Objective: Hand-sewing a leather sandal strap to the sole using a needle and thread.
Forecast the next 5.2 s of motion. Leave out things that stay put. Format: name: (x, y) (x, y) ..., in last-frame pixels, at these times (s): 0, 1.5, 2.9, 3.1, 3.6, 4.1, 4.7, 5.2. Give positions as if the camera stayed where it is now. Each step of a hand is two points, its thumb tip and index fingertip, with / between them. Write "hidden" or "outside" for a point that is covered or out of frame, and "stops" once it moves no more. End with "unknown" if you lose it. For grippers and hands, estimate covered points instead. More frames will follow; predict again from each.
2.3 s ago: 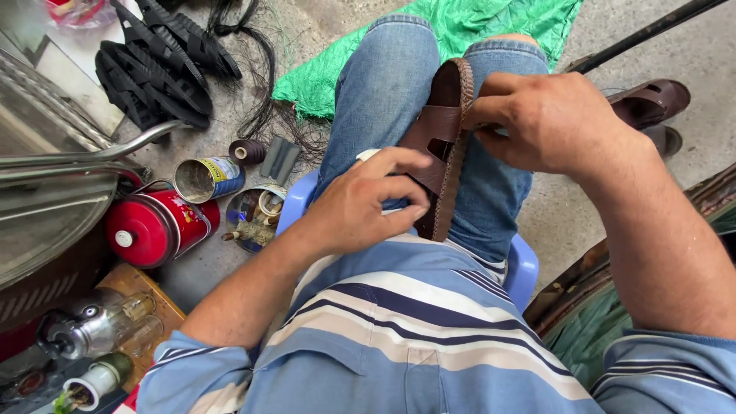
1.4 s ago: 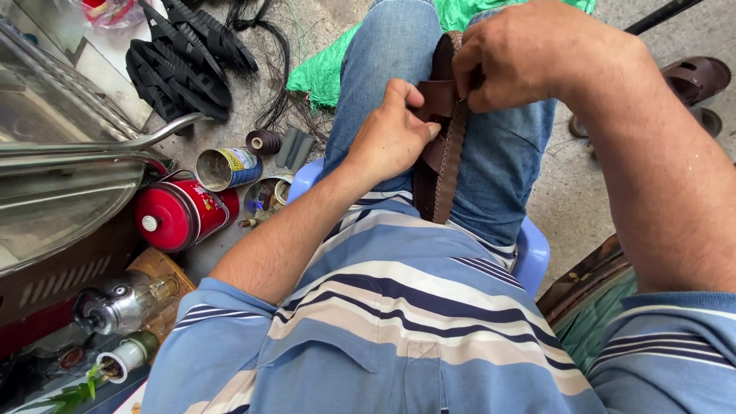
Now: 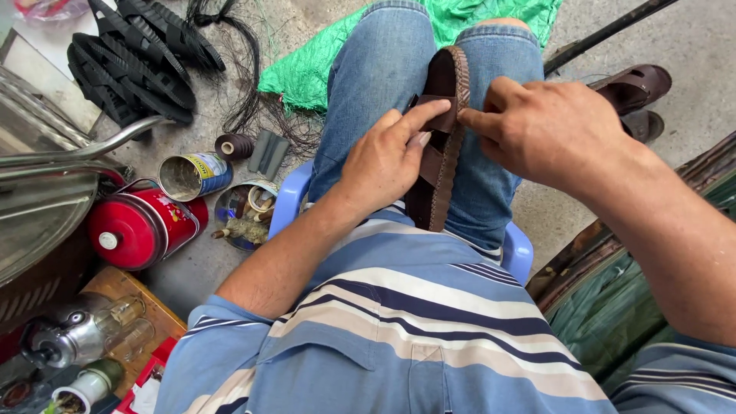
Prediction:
brass-handled sewing awl: (469, 122) hidden (585, 98) (551, 102) (470, 111) hidden hidden hidden
left hand: (422, 138)/(443, 103) (421, 144)/(419, 121) (342, 162)/(353, 158) (265, 104)/(258, 106) (441, 105)/(444, 89) (463, 96)/(455, 97) (388, 152)/(392, 140) (391, 177)/(396, 170)
right hand: (474, 143)/(460, 109) (569, 103)/(579, 93) (547, 98)/(541, 87) (687, 43)/(679, 24) (495, 123)/(464, 105) (486, 123)/(472, 111) (480, 98)/(463, 108) (467, 112)/(466, 109)

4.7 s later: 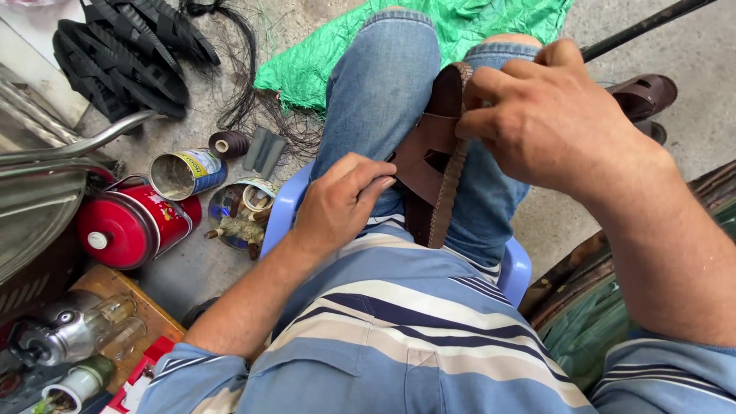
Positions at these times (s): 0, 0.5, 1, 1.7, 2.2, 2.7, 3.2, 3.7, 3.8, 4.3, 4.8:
brown leather sandal: (435, 158) (433, 160) (443, 154) (442, 160) (443, 160) (447, 174) (449, 161) (444, 166) stops
brass-handled sewing awl: hidden hidden hidden hidden (515, 131) (543, 161) (503, 165) (588, 170) (606, 171) (514, 144) (511, 163)
thin dark sewing thread: hidden hidden hidden hidden hidden (490, 152) (463, 166) (503, 73) (378, 118) (406, 145) (432, 170)
left hand: (388, 182)/(392, 169) (390, 204)/(395, 195) (441, 177)/(452, 167) (432, 165)/(416, 142) (429, 165)/(426, 136) (473, 157)/(474, 132) (445, 170)/(450, 163) (428, 176)/(428, 158) (415, 173)/(412, 156) (408, 248)/(440, 254) (412, 193)/(415, 174)
right hand: (487, 131)/(468, 138) (472, 143)/(471, 138) (476, 129)/(481, 133) (466, 133)/(470, 132) (505, 164)/(470, 120) (522, 173)/(520, 93) (480, 163)/(487, 152) outside (614, 136)/(618, 105) (479, 138)/(482, 128) (471, 147)/(474, 137)

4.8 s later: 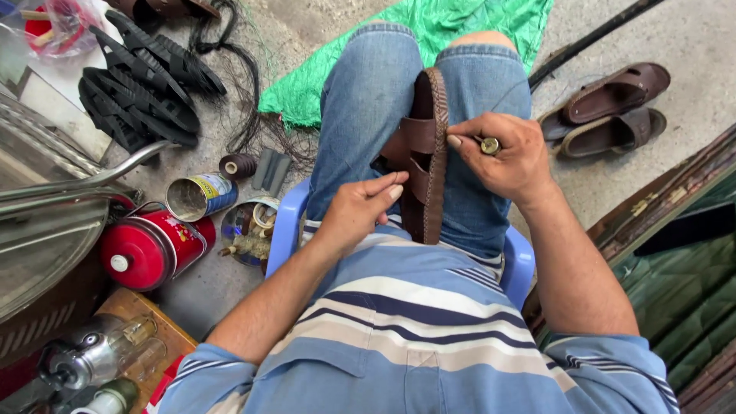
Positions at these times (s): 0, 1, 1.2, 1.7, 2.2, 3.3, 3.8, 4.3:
brown leather sandal: (421, 156) (430, 151) (428, 148) (425, 140) (423, 150) (432, 145) stops
brass-handled sewing awl: (488, 145) (473, 178) (476, 173) (478, 171) (484, 175) (466, 130) (467, 128) hidden
thin dark sewing thread: (416, 161) hidden hidden (431, 101) (387, 103) hidden hidden hidden
left hand: (401, 186)/(403, 169) (442, 135)/(423, 144) (433, 134)/(426, 145) (428, 112)/(427, 89) outside (436, 158)/(437, 84) (433, 161)/(443, 85) (438, 162)/(446, 86)
right hand: (449, 134)/(450, 125) (447, 171)/(459, 146) (449, 166)/(459, 154) (449, 164)/(460, 156) (455, 170)/(468, 165) (493, 146)/(462, 122) (499, 146)/(463, 121) (490, 149)/(464, 122)

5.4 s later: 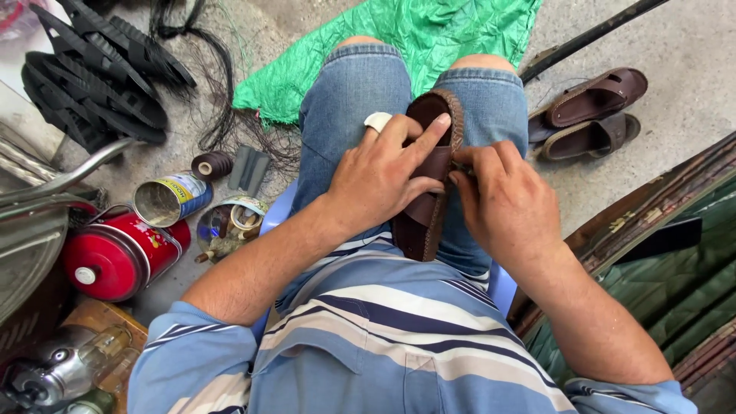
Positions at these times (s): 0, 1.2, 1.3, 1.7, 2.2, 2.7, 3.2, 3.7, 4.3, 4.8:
brass-handled sewing awl: (462, 168) (463, 174) (462, 172) (467, 174) (464, 176) (473, 181) (482, 186) (491, 191) (488, 187) (485, 184)
thin dark sewing thread: hidden (431, 156) (430, 154) (435, 148) (406, 142) (375, 135) (481, 171) (451, 183) (483, 187) (422, 149)
left hand: (441, 188)/(448, 116) (436, 161)/(428, 140) (435, 163)/(426, 144) (427, 157)/(416, 139) (428, 168)/(442, 153) (418, 169)/(468, 140) (449, 187)/(470, 145) (437, 186)/(445, 180) (431, 190)/(435, 188) (396, 155)/(393, 146)
right hand: (460, 178)/(465, 162) (457, 176)/(463, 159) (456, 175)/(462, 158) (455, 174)/(460, 158) (457, 178)/(458, 160) (483, 211)/(468, 162) (519, 206)/(497, 159) (461, 183)/(464, 186) (597, 203)/(594, 200) (475, 178)/(477, 156)

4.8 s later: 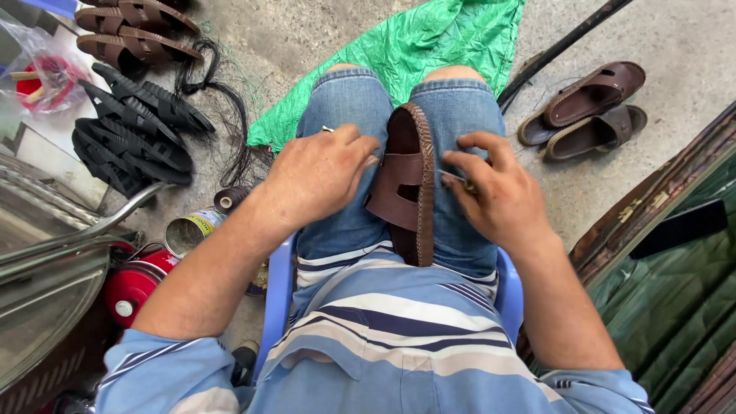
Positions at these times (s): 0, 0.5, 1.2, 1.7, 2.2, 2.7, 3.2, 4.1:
brass-handled sewing awl: (462, 182) (480, 174) (526, 154) (438, 166) (433, 162) (431, 168) (439, 180) (442, 178)
thin dark sewing thread: (397, 155) (403, 154) (389, 155) hidden hidden hidden (378, 162) (397, 145)
left hand: (371, 162)/(369, 154) (397, 183)/(406, 129) (312, 106)/(310, 120) (409, 185)/(406, 151) (415, 183)/(410, 154) (415, 181)/(411, 152) (360, 182)/(358, 175) (383, 129)/(397, 123)
right hand: (453, 178)/(451, 156) (449, 170)/(446, 164) (496, 161)/(488, 129) (468, 180)/(433, 158) (464, 177)/(435, 158) (436, 179)/(445, 170) (439, 190)/(433, 170) (427, 177)/(431, 164)

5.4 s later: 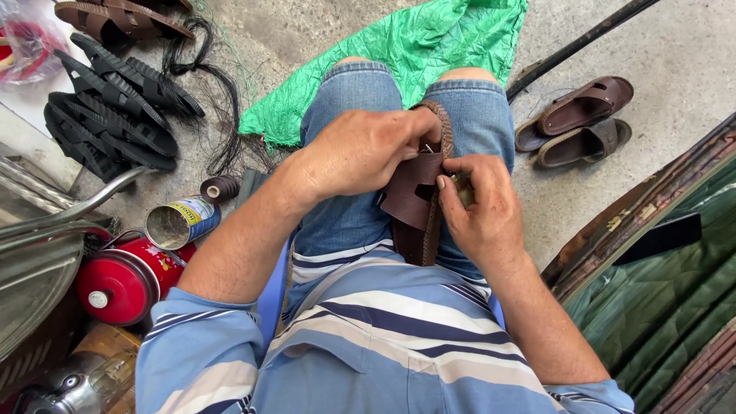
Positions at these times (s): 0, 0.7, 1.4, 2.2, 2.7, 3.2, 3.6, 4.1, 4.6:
brown leather sandal: (419, 186) (423, 191) (421, 202) (420, 181) stops
brass-handled sewing awl: (460, 184) (497, 166) (510, 182) (499, 176) (493, 172) (498, 171) (494, 174) (515, 171) (454, 165)
thin dark sewing thread: (427, 148) (474, 169) (478, 174) (435, 165) (410, 159) (408, 151) (412, 133) (363, 122) hidden
left hand: (417, 151)/(430, 136) (437, 185)/(457, 144) (467, 166)/(474, 164) (403, 198)/(407, 193) (387, 164)/(386, 175) (397, 161)/(414, 122) (394, 116)/(419, 115) (318, 119)/(310, 80) (424, 197)/(427, 139)
right hand: (442, 178)/(448, 164) (527, 206)/(507, 164) (476, 198)/(480, 146) unknown

